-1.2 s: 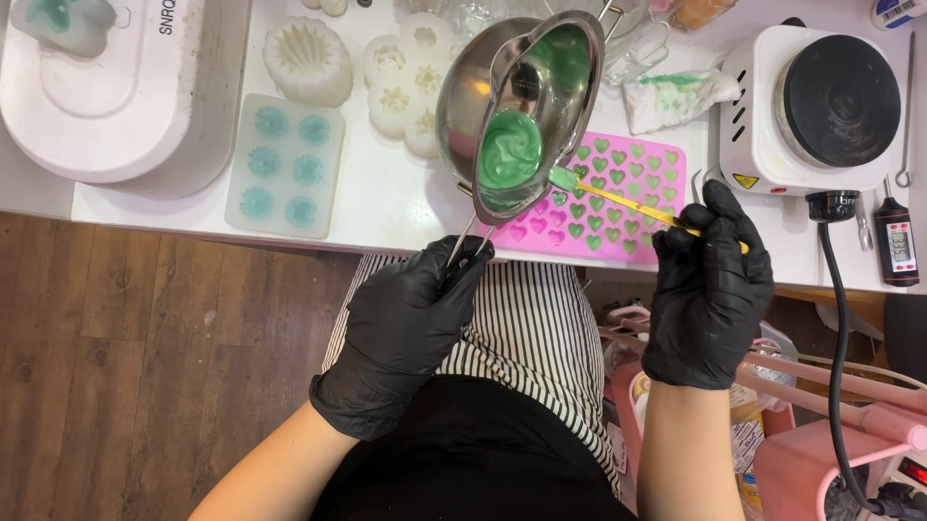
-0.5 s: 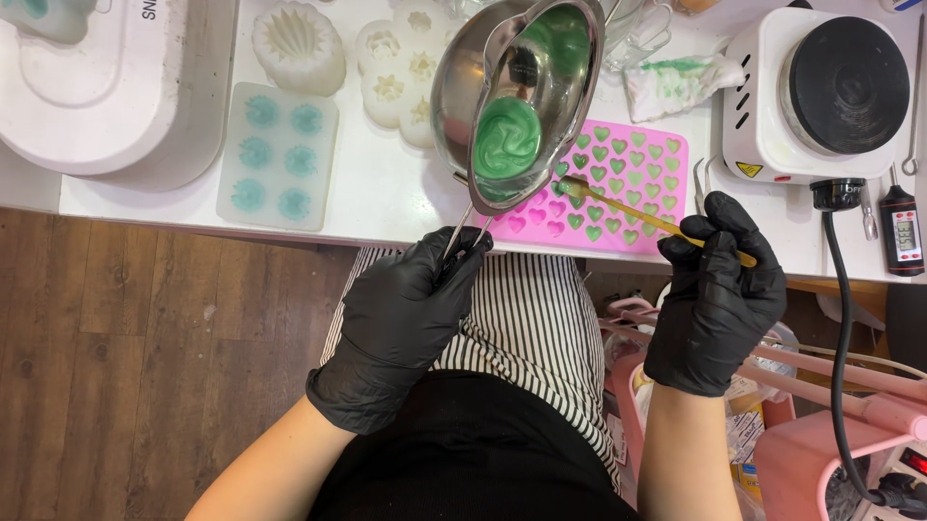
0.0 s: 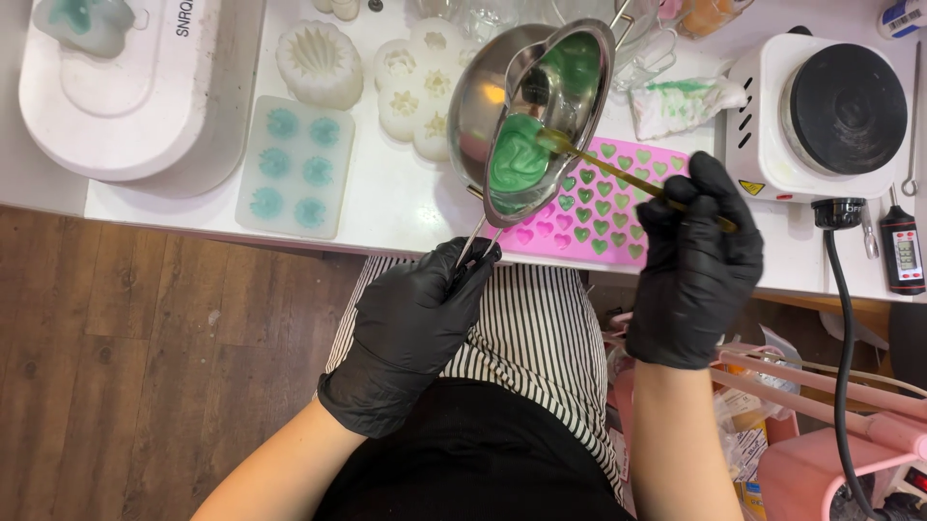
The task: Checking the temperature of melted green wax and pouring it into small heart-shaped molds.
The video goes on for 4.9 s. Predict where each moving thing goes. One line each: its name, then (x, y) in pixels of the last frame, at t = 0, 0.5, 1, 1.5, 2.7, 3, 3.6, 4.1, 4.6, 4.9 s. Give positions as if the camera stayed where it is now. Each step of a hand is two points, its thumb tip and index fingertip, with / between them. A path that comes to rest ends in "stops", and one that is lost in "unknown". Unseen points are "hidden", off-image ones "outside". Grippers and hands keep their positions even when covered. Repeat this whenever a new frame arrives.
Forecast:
long gold spoon: (634, 181) (620, 191) (652, 239) (656, 247) (628, 203) (648, 231) (655, 252) (650, 212) (609, 193) (638, 222)
right hand: (704, 201)/(708, 168) (693, 202)/(691, 170) (731, 253)/(729, 223) (724, 262)/(725, 237) (705, 223)/(701, 186) (727, 248)/(723, 215) (721, 269)/(722, 243) (731, 234)/(727, 201) (680, 203)/(676, 177) (715, 234)/(714, 204)

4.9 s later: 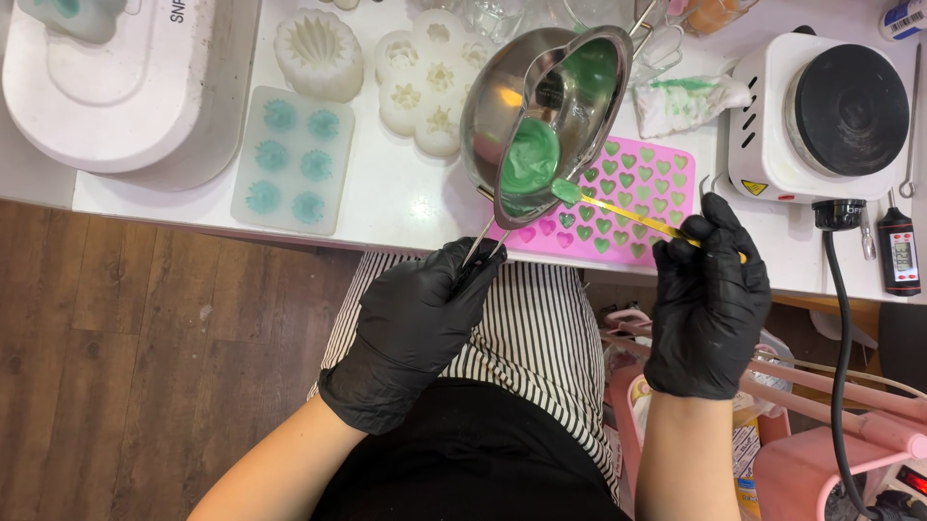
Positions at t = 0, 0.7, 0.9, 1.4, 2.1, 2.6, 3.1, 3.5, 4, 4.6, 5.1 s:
long gold spoon: (646, 223) (664, 247) (662, 246) (638, 182) (641, 206) (653, 254) (659, 268) (646, 186) (609, 183) (649, 251) (656, 264)
right hand: (724, 236)/(722, 206) (733, 260)/(735, 235) (735, 257)/(734, 232) (708, 201)/(708, 168) (721, 221)/(715, 189) (732, 267)/(724, 239) (731, 280)/(730, 259) (713, 209)/(716, 175) (680, 195)/(674, 164) (723, 267)/(719, 235) (727, 278)/(725, 251)

